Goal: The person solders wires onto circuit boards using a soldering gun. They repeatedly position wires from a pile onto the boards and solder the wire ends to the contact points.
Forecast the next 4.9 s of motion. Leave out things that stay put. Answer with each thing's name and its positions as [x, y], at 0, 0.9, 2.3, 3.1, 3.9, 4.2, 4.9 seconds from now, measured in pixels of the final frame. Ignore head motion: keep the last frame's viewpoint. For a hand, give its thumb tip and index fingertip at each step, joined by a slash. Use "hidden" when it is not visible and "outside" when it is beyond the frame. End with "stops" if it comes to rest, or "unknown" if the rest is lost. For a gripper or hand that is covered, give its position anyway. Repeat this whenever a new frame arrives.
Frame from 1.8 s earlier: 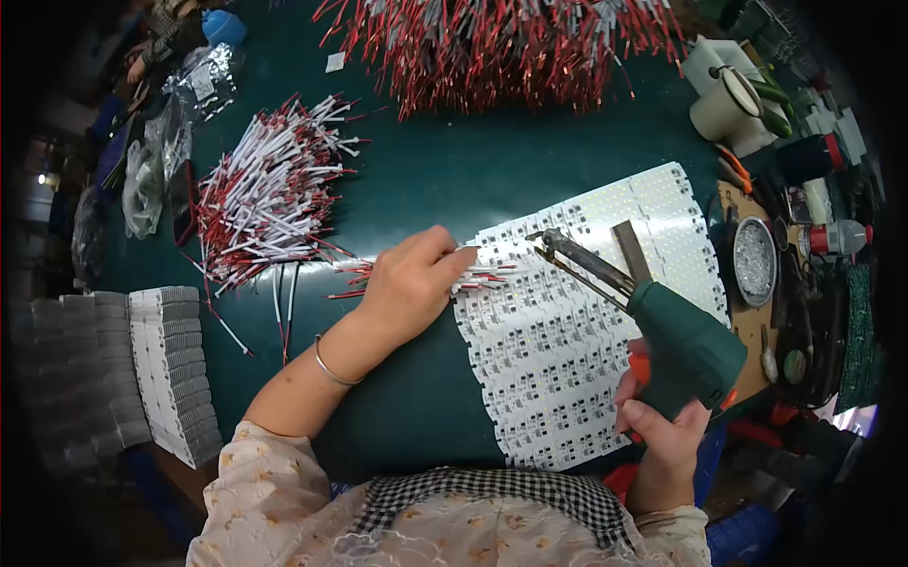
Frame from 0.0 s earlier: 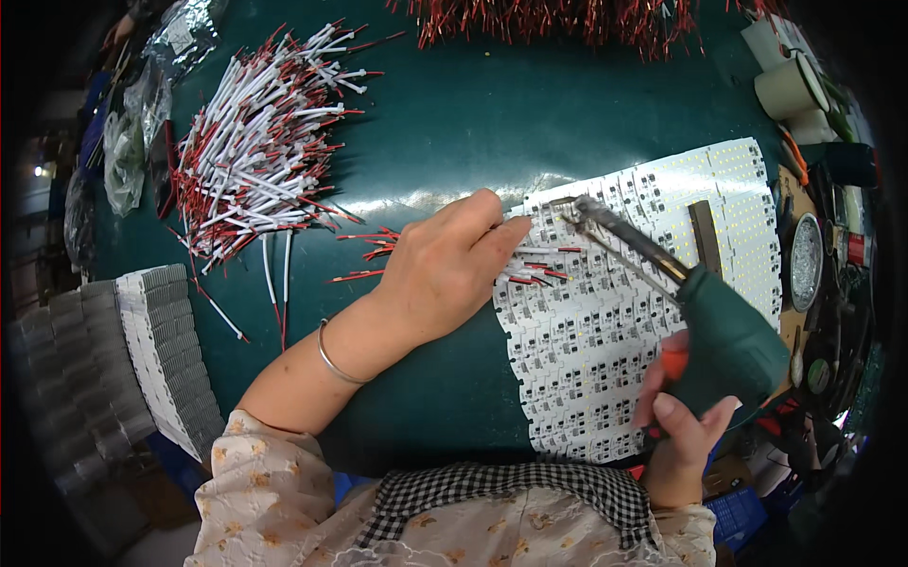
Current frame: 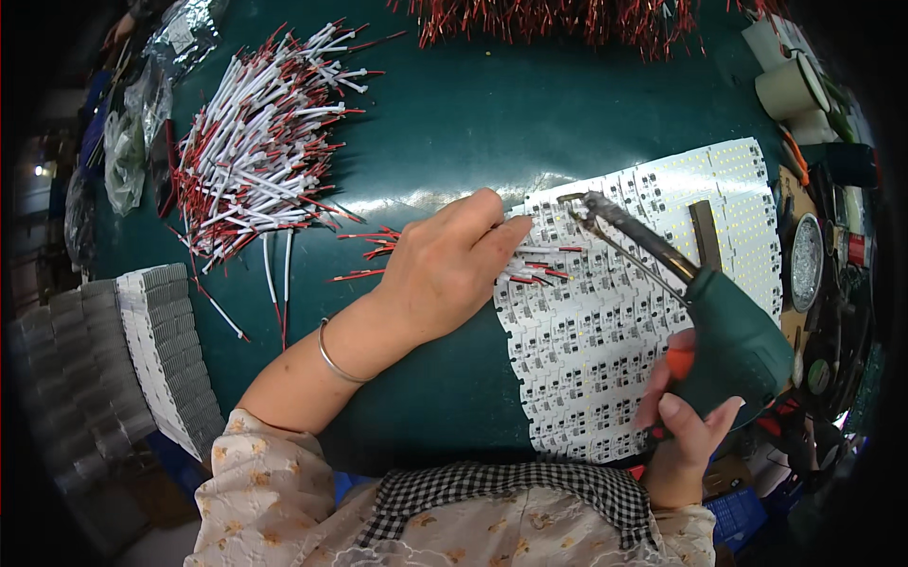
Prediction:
green soldering gun: [724, 320] [681, 340] [770, 333] [726, 324] [695, 311] [722, 313] [710, 336]
small bunch of red and white wires: [508, 266] [490, 272] [507, 235] [515, 253] [517, 254] [517, 255] [507, 246]
left hand: [503, 243]/[517, 227] [478, 244]/[521, 233] [475, 224]/[529, 204] [499, 229]/[538, 216] [488, 234]/[539, 214] [509, 233]/[534, 215] [493, 229]/[544, 219]
right hand: [667, 390]/[682, 330] [630, 415]/[651, 353] [724, 409]/[735, 338] [675, 401]/[690, 332] [646, 393]/[661, 352] [669, 388]/[680, 337] [660, 411]/[675, 355]

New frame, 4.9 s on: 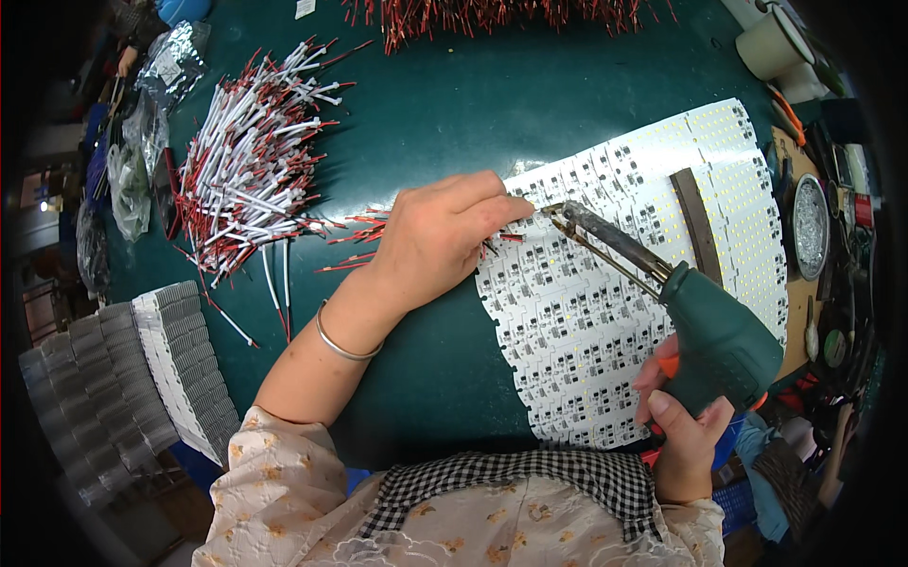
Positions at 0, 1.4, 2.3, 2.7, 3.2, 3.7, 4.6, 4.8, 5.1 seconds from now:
green soldering gun: [707, 312] [836, 318] [692, 310] [746, 309] [859, 392] hidden [720, 292] [711, 289] [702, 284]
small bunch of red and white wires: [488, 235] [489, 224] [497, 229] [503, 232] [487, 227] [466, 210] [522, 225] stops
left hand: [473, 220]/[521, 205] [473, 210]/[507, 194] [495, 213]/[522, 205] [486, 214]/[526, 207] [464, 222]/[519, 204] [461, 189]/[488, 165] [497, 198]/[536, 194] [492, 204]/[536, 191] [490, 208]/[536, 193]
right hand: [656, 394]/[672, 334] [770, 414]/[785, 322] [641, 404]/[665, 328] [684, 389]/[700, 322] [830, 416]/[841, 367] [824, 409]/[846, 356] [665, 385]/[686, 312] [661, 377]/[680, 312] [650, 376]/[671, 312]

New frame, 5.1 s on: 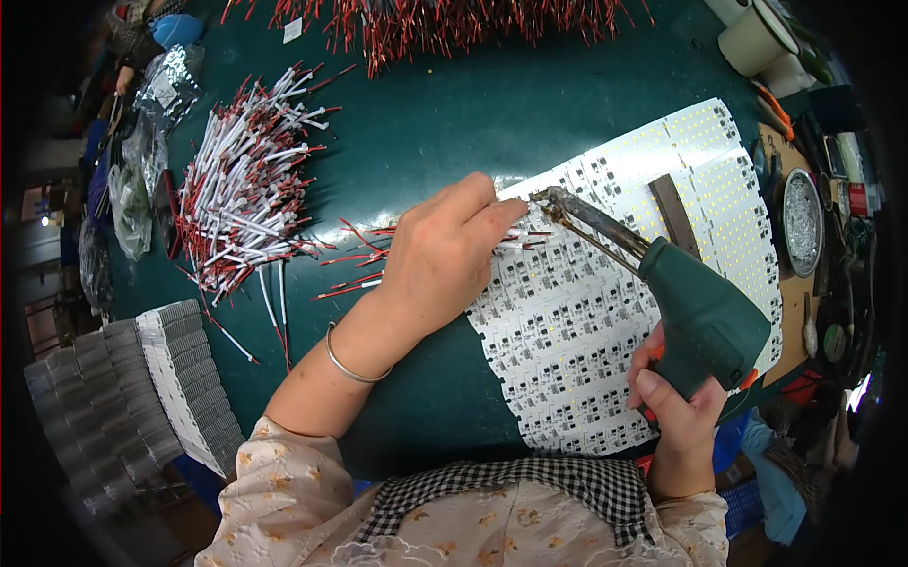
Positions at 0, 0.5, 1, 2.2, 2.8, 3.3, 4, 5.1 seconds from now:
green soldering gun: [687, 289] [702, 292] [743, 316] [694, 324] [839, 326] [758, 299] [730, 290] [693, 289]
small bunch of red and white wires: [504, 241] [504, 242] [494, 234] [497, 246] [471, 226] [511, 230] [386, 257] [388, 259]
left hand: [472, 225]/[515, 208] [487, 227]/[511, 210] [466, 225]/[512, 208] [497, 225]/[521, 222] [475, 219]/[515, 203] [501, 208]/[532, 189] [494, 224]/[531, 208] [488, 233]/[528, 210]
right hand: [636, 384]/[656, 318] [646, 375]/[660, 323] [684, 396]/[701, 332] [640, 399]/[661, 342] [771, 421]/[789, 334] [702, 399]/[720, 319] [682, 382]/[696, 311] [644, 380]/[665, 315]

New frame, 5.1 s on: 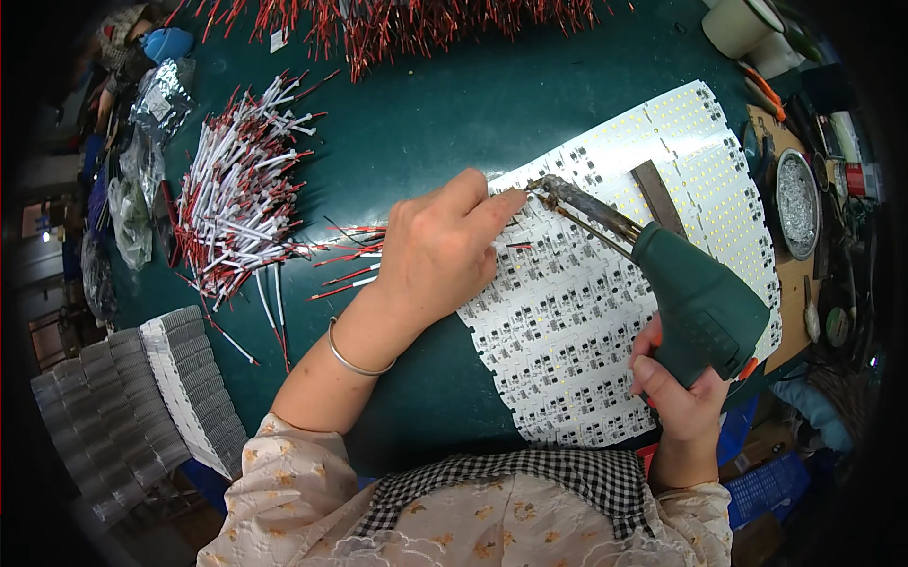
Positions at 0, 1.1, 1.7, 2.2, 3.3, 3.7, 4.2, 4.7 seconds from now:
green soldering gun: [684, 275] [696, 305] [724, 299] [827, 294] [745, 271] [706, 275] [694, 276] [751, 275]
small bunch of red and white wires: [376, 257] [372, 241] [374, 241] [368, 242] [388, 254] [395, 254] stops
left hand: [474, 228]/[511, 202] [470, 216]/[522, 203] [476, 214]/[521, 205] [478, 215]/[518, 198] [488, 199]/[524, 186] [498, 214]/[533, 191] [510, 219]/[525, 191] [507, 218]/[525, 193]
right hand: [637, 369]/[657, 303] [646, 395]/[662, 330] [665, 383]/[684, 318] [752, 401]/[767, 307] [700, 364]/[714, 291] [658, 369]/[677, 291] [651, 365]/[664, 301] [700, 358]/[713, 293]

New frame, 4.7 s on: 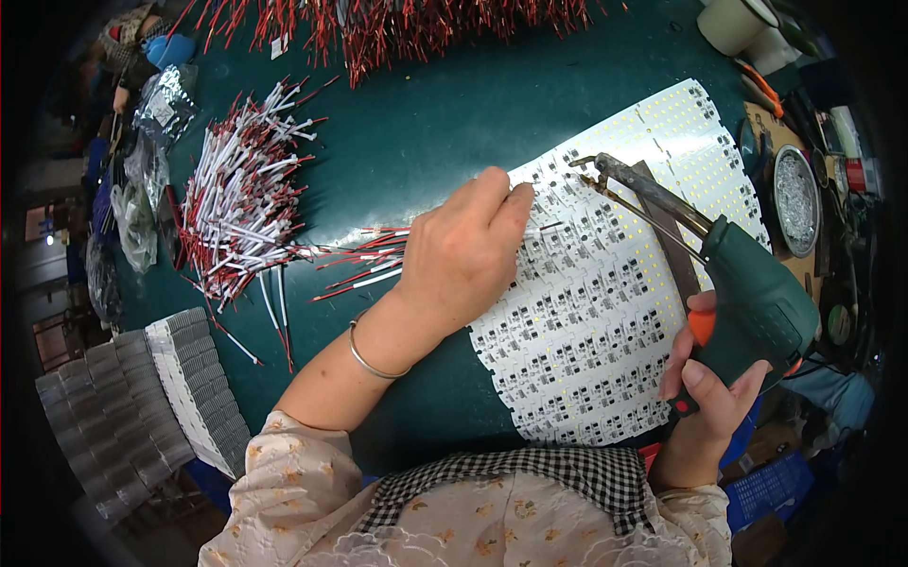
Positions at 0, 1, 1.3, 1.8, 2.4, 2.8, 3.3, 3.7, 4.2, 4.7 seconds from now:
green soldering gun: [746, 272] [717, 303] [701, 305] [686, 305] [746, 298] [760, 301] [713, 296] [697, 300] [767, 298] [840, 307]
left hand: [502, 220]/[519, 195] [519, 202]/[524, 196] [517, 207]/[523, 195] [519, 199]/[524, 194] [518, 202]/[524, 194] [510, 211]/[524, 197] [497, 214]/[534, 201] [498, 216]/[534, 200] [498, 217]/[537, 201] [504, 209]/[513, 195]
right hand: [695, 357]/[709, 292] [665, 384]/[685, 318] [650, 387]/[672, 317] [632, 386]/[650, 343] [676, 386]/[693, 315] [699, 386]/[720, 316] [661, 387]/[683, 314] [647, 389]/[666, 322] [708, 382]/[724, 312] [806, 329]/[818, 309]

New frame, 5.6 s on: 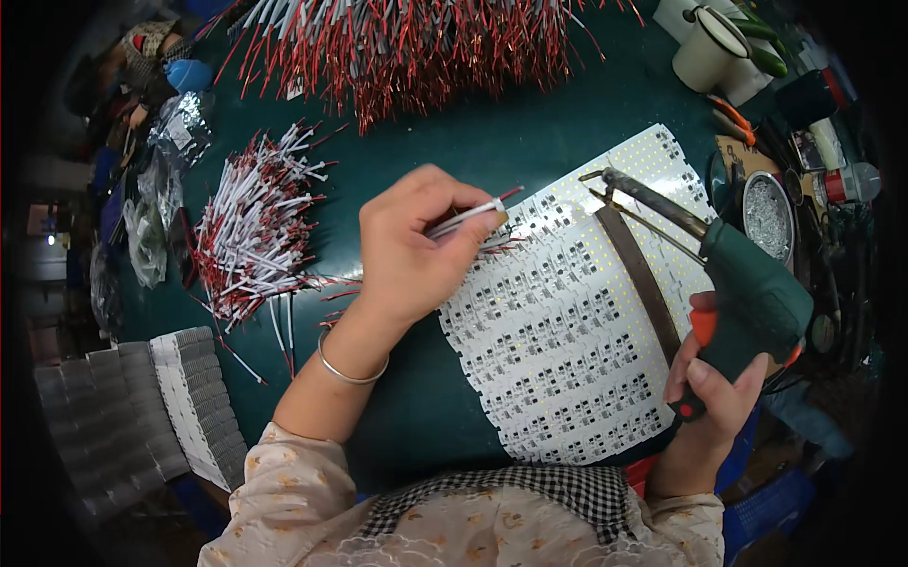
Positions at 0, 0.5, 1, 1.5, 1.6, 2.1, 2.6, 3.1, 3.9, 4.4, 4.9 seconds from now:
green soldering gun: [743, 272] [725, 276] [706, 278] [700, 283] [691, 286] [693, 288] [691, 288] [682, 289] [721, 299] [693, 323] [674, 324]
small bunch of red and white wires: [451, 227] [400, 282] [396, 282] [406, 282] [406, 283] [408, 281] [414, 281] [414, 281] [412, 279] [398, 280] [398, 280]
left hand: [482, 212]/[485, 200] [497, 233]/[517, 223] [492, 237]/[519, 228] [494, 247]/[527, 232] [495, 245]/[526, 231] [496, 247]/[527, 230] [497, 250]/[524, 230] [491, 249]/[523, 226] [491, 247]/[525, 228] [495, 247]/[526, 235] [499, 251]/[526, 238]
right hand: [701, 360]/[712, 292] [682, 364]/[699, 299] [669, 364]/[680, 299] [664, 367]/[678, 303] [652, 373]/[669, 304] [651, 375]/[667, 310] [649, 379]/[663, 312] [642, 373]/[658, 312] [676, 377]/[688, 318] [647, 402]/[665, 338] [630, 396]/[640, 362]

